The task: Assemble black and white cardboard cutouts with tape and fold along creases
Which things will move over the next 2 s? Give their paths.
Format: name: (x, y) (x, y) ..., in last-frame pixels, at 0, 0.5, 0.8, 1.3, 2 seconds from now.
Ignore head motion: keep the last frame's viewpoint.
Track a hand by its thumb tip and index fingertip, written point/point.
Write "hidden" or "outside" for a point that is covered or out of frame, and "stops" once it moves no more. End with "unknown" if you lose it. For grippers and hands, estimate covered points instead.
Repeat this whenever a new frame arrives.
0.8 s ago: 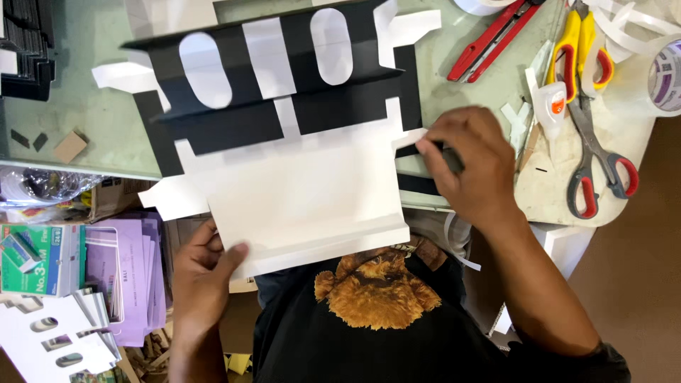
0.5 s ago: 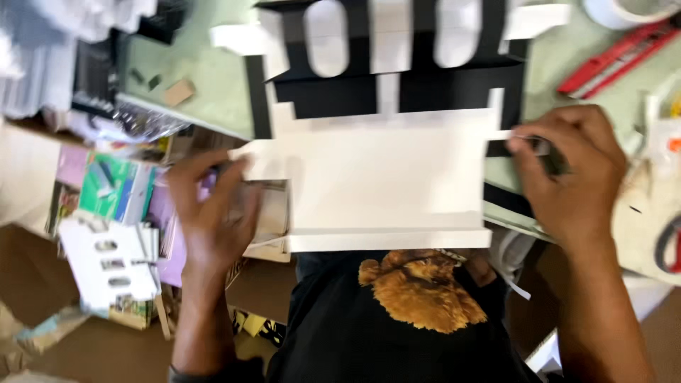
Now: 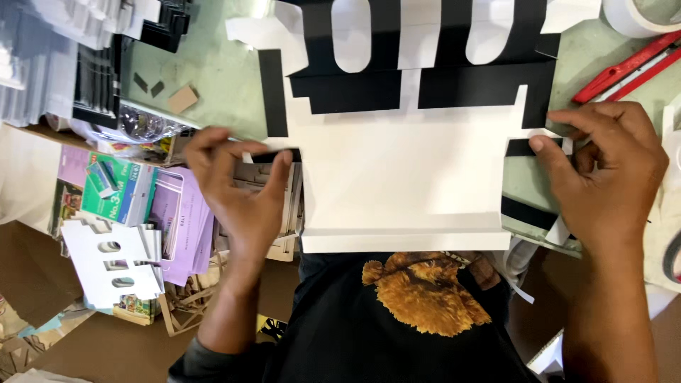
black and white cardboard cutout: (409, 117) (398, 105) (396, 97) (388, 106) (386, 115)
left hand: (292, 151)/(276, 152) (255, 133)/(238, 148) (251, 122)/(226, 146) (246, 129)/(227, 141) (249, 154)/(230, 142)
right hand: (538, 132)/(550, 116) (533, 135)/(559, 118) (534, 137)/(531, 131) (550, 155)/(585, 138) (510, 187)/(524, 182)

